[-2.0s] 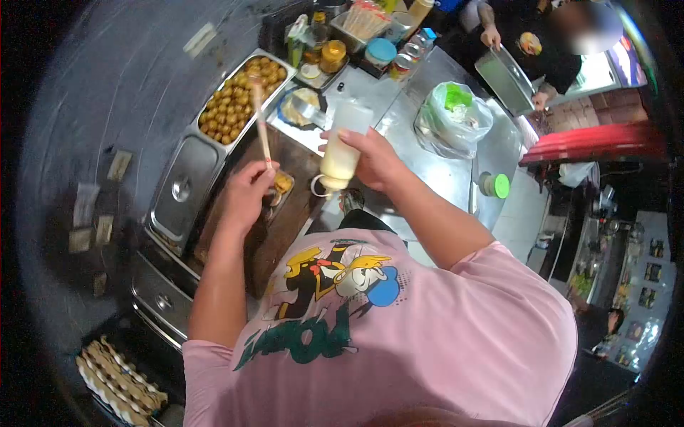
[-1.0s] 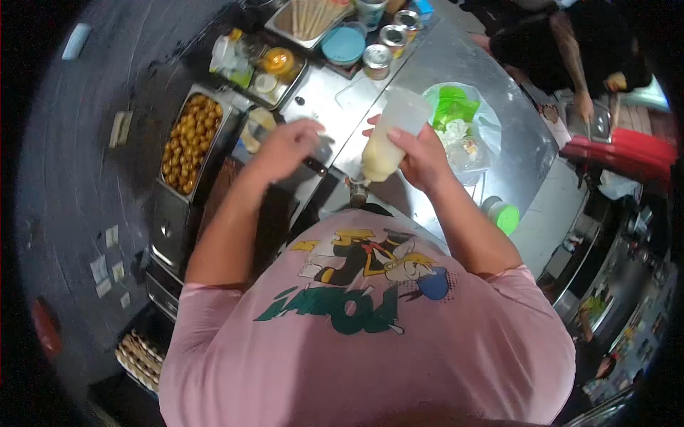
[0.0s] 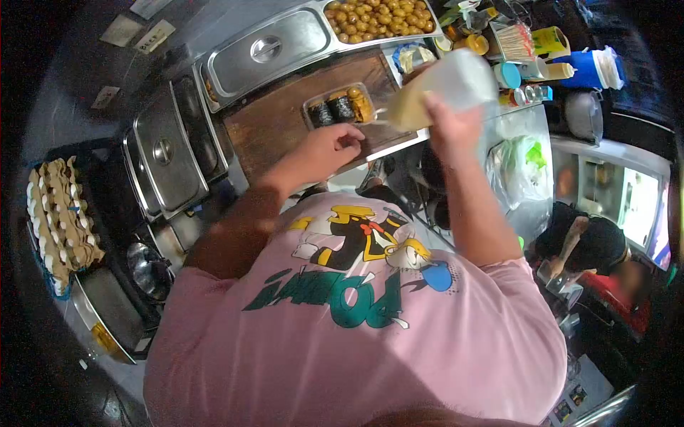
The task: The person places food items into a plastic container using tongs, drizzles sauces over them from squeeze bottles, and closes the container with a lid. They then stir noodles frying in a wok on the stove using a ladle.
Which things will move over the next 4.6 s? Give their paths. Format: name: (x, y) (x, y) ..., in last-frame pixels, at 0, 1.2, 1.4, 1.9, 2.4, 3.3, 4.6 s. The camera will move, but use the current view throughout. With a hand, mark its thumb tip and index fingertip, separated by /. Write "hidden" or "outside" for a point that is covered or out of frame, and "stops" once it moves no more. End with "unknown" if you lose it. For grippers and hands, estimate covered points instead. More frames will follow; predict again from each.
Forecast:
mayonnaise squeeze bottle: (444, 91) (438, 108) (434, 108) (419, 99) (466, 133) (372, 95) (357, 101)
clear plastic food container: (340, 109) (340, 109) (340, 109) (340, 109) (346, 112) (355, 118) (355, 118)
left hand: (356, 148)/(359, 138) (325, 297)/(316, 251) (337, 319)/(334, 271) (325, 275)/(315, 262) (326, 136)/(331, 87) (343, 112)/(339, 122) (317, 116)/(315, 121)
right hand: (422, 93)/(435, 71) (424, 104)/(432, 92) (421, 105)/(429, 90) (406, 97)/(417, 77) (461, 128)/(465, 111) (388, 81)/(386, 70) (354, 98)/(366, 83)

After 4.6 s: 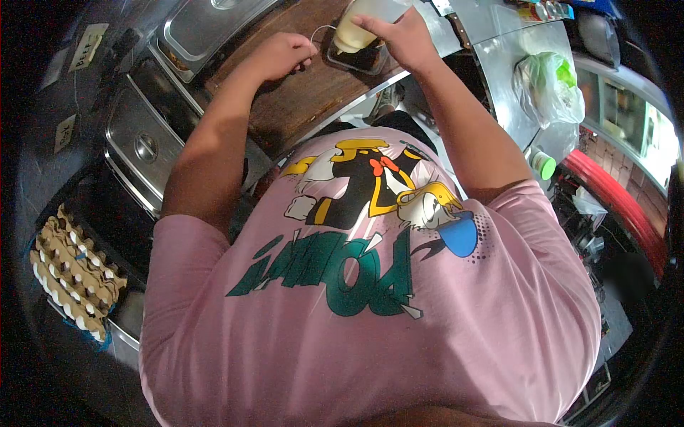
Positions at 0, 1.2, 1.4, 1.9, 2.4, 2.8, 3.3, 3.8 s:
mayonnaise squeeze bottle: (366, 21) (376, 20) (380, 11) (386, 23) (398, 13) (402, 27) (415, 6) (415, 29)
left hand: (315, 48)/(313, 55) (321, 48)/(315, 56) (337, 29)/(333, 33) (332, 44)/(324, 51) (355, 23)/(350, 27) (334, 51)/(325, 56) (360, 20)/(352, 23) (349, 52)/(342, 55)
right hand: (361, 18)/outside (374, 15)/outside outside (387, 16)/outside outside (396, 23)/(409, 11) outside (405, 26)/(421, 15)

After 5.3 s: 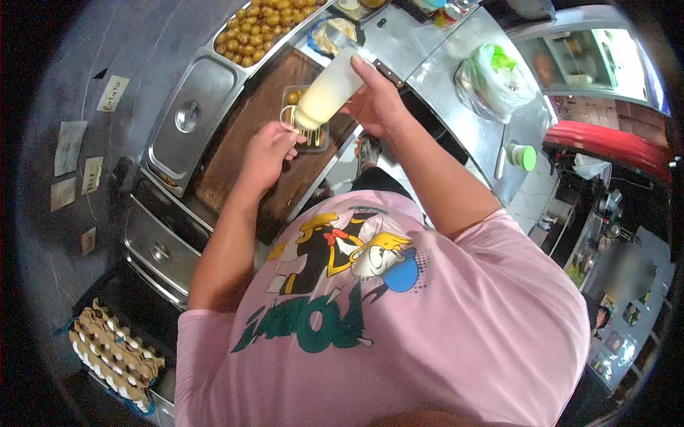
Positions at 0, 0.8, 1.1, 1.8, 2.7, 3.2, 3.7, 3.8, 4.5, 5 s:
mayonnaise squeeze bottle: (331, 88) hidden hidden hidden outside stops
clear plastic food container: (306, 120) (306, 120) (306, 120) (306, 120) (306, 120) (306, 120) (304, 120) (304, 119) (329, 132) (455, 143)
left hand: (295, 132)/(296, 129) (294, 156)/(291, 153) outside outside (363, 369)/(353, 370) (344, 238)/(341, 235) (302, 148)/(304, 149) (300, 148)/(303, 149) (291, 139)/(301, 138) (433, 102)/(448, 118)
right hand: (355, 56)/(335, 58) outside outside (308, 187)/(301, 191) (372, 218)/(374, 212) (411, 126)/(406, 120) (319, 93)/(310, 90) (321, 95)/(312, 92) (364, 132)/(366, 131) (487, 146)/(485, 143)

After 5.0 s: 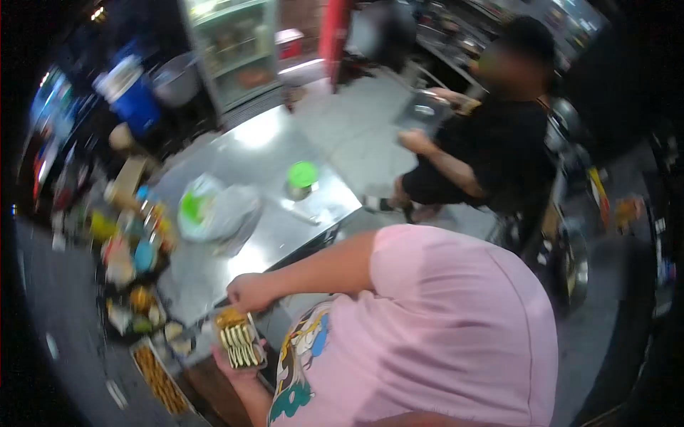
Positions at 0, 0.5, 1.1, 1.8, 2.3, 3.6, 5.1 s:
clear plastic food container: (239, 338) (242, 282) (238, 232) (276, 247) (273, 255) (296, 149) (300, 112)
glass refrigerator door: (233, 48) (233, 48) (233, 48) (233, 48) (233, 48) (233, 48) (218, 11)
left hand: (209, 344)/(227, 320) (207, 277)/(238, 259) (209, 226)/(238, 217) (247, 265)/(263, 238) (241, 277)/(252, 242) (282, 163)/(275, 150) (311, 116)/(289, 127)
right hand: (242, 308)/(242, 303) (296, 248)/(294, 249) (388, 256)/(389, 259) (317, 140)/(312, 140) (308, 134)/(307, 139) (344, 114)/(347, 117) (179, 40)/(177, 40)

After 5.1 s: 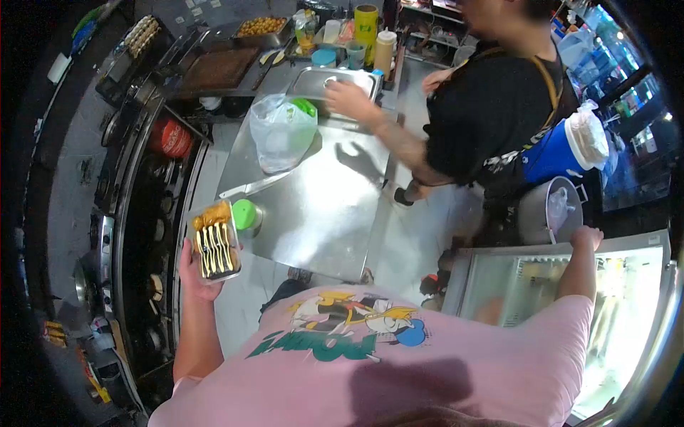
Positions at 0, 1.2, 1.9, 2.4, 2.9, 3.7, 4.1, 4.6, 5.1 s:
clear plastic food container: (215, 242) (235, 200) (287, 222) (375, 242) (357, 231) (388, 233) (391, 225) stops
glass refrigerator door: (566, 310) outside (240, 396) stops
left hand: (187, 234)/(215, 222) (214, 180)/(244, 185) (301, 204)/(313, 207) (390, 237)/(371, 211) (370, 220)/(352, 197) (395, 207)/(389, 206) (396, 204)/(391, 203) (397, 202)/(399, 201) (381, 196)/(399, 203)
right hand: (578, 233)/(581, 232) (397, 387)/(403, 383) (545, 286)/(542, 286) (570, 279)/(569, 282) (574, 276)/(573, 278) (569, 277)/(570, 277) (574, 273)/(574, 273) (581, 297)/(582, 298) (565, 316)/(565, 324)

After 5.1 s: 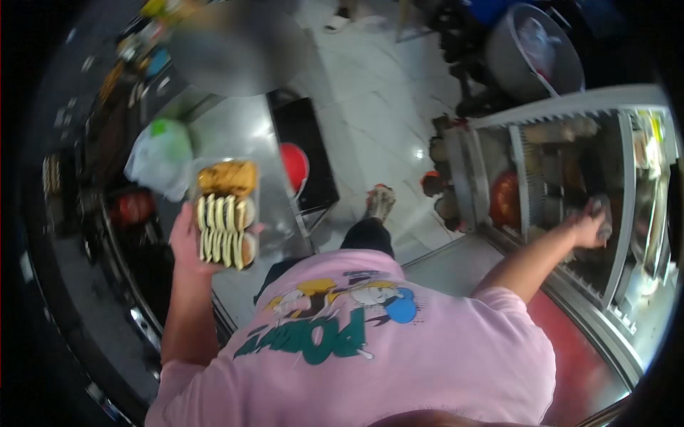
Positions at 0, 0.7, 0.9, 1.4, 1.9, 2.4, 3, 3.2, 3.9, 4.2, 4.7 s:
clear plastic food container: (226, 213) (155, 279) (149, 287) (142, 288) (142, 284) (140, 287) stops
dark sauce squeeze bottle: (601, 217) (229, 266) (217, 271) (215, 253) (149, 324) (138, 326) (131, 330) (132, 329) (132, 325) (129, 323) (127, 319)
left hand: (184, 200)/(221, 183) (136, 280)/(151, 266) (132, 286)/(144, 274) (126, 285)/(137, 274) (126, 279)/(133, 267) (124, 278)/(130, 270) stops
right hand: (602, 204)/(606, 214) (231, 269)/(236, 247) (216, 275)/(215, 253) (202, 255)/(208, 229) (160, 348)/(139, 320) (144, 353)/(124, 323) (126, 352)/(114, 324) (124, 346)/(111, 321) (126, 346)/(112, 317) (124, 344)/(110, 315) (119, 335)/(110, 314)

